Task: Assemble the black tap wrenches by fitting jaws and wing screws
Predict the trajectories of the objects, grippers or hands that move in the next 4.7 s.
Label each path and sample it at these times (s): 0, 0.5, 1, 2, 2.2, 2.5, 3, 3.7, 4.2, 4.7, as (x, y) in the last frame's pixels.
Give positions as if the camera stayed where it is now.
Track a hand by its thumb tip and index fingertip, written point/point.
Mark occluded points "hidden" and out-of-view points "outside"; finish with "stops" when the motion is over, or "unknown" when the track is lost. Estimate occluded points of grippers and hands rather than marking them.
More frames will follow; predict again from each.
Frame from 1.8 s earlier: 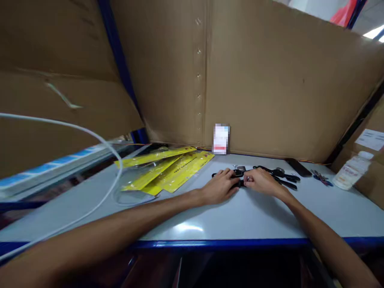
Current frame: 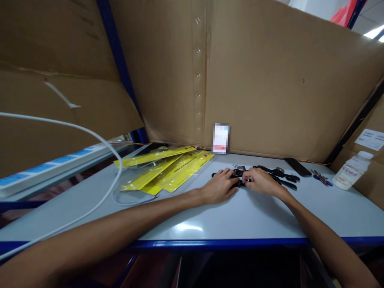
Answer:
black two-handled wrench body: (240, 183) (240, 183) (239, 183) (243, 183) (244, 182) (242, 182) (241, 179) (248, 171) (245, 170) (282, 159)
silver wing screw: (247, 180) hidden hidden hidden hidden hidden (257, 191) stops
left hand: (238, 189)/(241, 183) (238, 189)/(240, 183) (238, 189)/(240, 184) (237, 187)/(239, 183) (235, 185)/(237, 184) (231, 186)/(234, 184) (230, 184)/(235, 183) (234, 183)/(244, 169) (234, 184)/(243, 170) (235, 185)/(239, 172)
right hand: (246, 183)/(244, 184) (245, 182)/(244, 184) (243, 181)/(245, 181) (256, 190)/(255, 192) (255, 188)/(255, 187) (253, 185)/(249, 181) (246, 185)/(248, 187) (256, 174)/(260, 176) (251, 170)/(247, 170) (281, 158)/(279, 159)

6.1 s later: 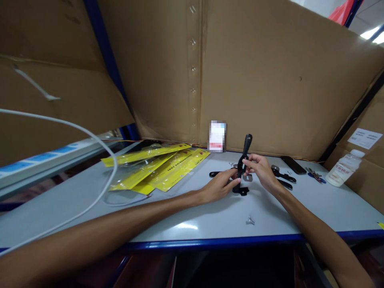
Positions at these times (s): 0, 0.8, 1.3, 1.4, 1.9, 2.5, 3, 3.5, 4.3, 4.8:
black two-handled wrench body: (241, 166) (226, 157) (238, 174) (240, 190) (242, 207) stops
slotted silver jaw plate: (247, 178) (247, 178) hidden hidden hidden hidden hidden hidden (255, 170) (252, 172)
silver wing screw: (232, 164) (232, 164) (232, 164) (232, 164) (232, 164) (236, 158) (248, 181) stops
left hand: (241, 179)/(241, 179) (228, 157)/(224, 169) (236, 175)/(227, 184) (238, 187)/(227, 195) (239, 203)/(229, 207) stops
right hand: (241, 159)/(246, 164) (226, 224)/(220, 193) (262, 169)/(257, 168) (270, 155)/(267, 156) (235, 168)/(235, 163) (232, 162)/(234, 160) (250, 179)/(249, 180) (258, 176)/(254, 173) (260, 172)/(257, 174) (255, 176)/(253, 171)

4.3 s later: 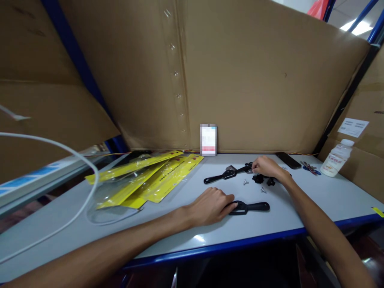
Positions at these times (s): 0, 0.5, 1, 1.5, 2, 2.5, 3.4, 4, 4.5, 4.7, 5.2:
black two-handled wrench body: (239, 208) (240, 208) (240, 204) (238, 196) stops
small black clamp plate: (258, 178) (258, 178) (258, 178) (258, 178) (258, 178) (258, 178) (258, 178) (258, 178) (243, 186) (240, 192) (238, 195)
slotted silver jaw plate: (250, 170) (248, 171) (251, 172) (240, 177) (237, 186) (237, 192) (237, 195) (237, 195) (237, 195) (235, 195) (236, 191)
left hand: (235, 204)/(226, 209) (235, 204)/(226, 209) (236, 203)/(227, 202) (234, 202)/(226, 199) stops
right hand: (255, 171)/(253, 173) (251, 176)/(249, 170) (249, 174)/(249, 170) (243, 181)/(237, 172) (235, 185)/(238, 182) (237, 188)/(237, 187) (258, 162)/(256, 165) (257, 182)/(256, 178) (243, 186)/(243, 183) (240, 190)/(242, 186) (241, 182)/(246, 185)

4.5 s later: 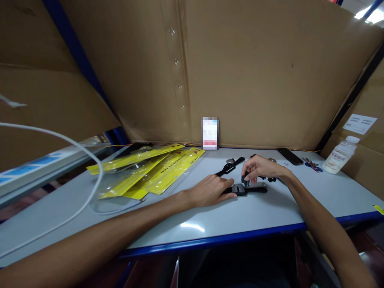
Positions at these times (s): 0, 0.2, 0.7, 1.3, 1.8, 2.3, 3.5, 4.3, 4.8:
small black clamp plate: (245, 181) (241, 186) stops
silver wing screw: hidden hidden hidden (246, 176) (246, 176) (246, 177) (246, 172) (239, 182) (239, 183)
left hand: (236, 195)/(227, 192) (235, 195)/(227, 191) (236, 195)/(226, 191) (236, 195)/(229, 190) (236, 194)/(228, 191) (235, 193)/(229, 189) (235, 194)/(238, 188) (234, 194)/(235, 186) (234, 194)/(232, 186)
right hand: (245, 181)/(245, 177) (242, 184)/(244, 181) (243, 177)/(247, 180) (251, 178)/(250, 179) (252, 176)/(251, 178) (251, 178)/(251, 179) (248, 175)/(246, 177) (240, 183)/(240, 185) (244, 181)/(240, 186)

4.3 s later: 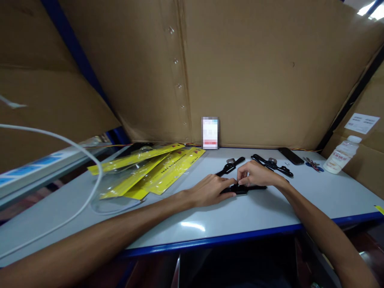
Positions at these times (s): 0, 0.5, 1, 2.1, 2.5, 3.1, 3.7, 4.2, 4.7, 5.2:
right hand: (240, 183)/(240, 184) (244, 181)/(240, 186) (243, 181)/(240, 186) (243, 186)/(242, 184) (238, 184)/(243, 186) (249, 178)/(238, 184) (242, 185)/(241, 184) (239, 180)/(244, 186) (245, 184)/(238, 184) (240, 180)/(244, 186)

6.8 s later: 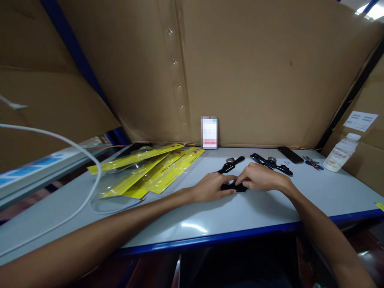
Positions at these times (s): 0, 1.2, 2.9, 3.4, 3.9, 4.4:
black two-handled wrench body: (238, 187) (238, 187) (239, 186) (238, 184) (212, 153) (216, 159)
small black clamp plate: (239, 187) (239, 187) (240, 186) (239, 184) (214, 153) (217, 159)
silver wing screw: hidden (240, 182) (239, 181) (238, 178) (214, 150) hidden
left hand: (235, 191)/(237, 181) (234, 191)/(237, 181) (234, 190)/(238, 179) (234, 188)/(237, 176) (214, 157)/(210, 152) (214, 163)/(212, 158)
right hand: (248, 182)/(238, 189) (247, 182)/(245, 189) (198, 282)/(188, 285) unknown

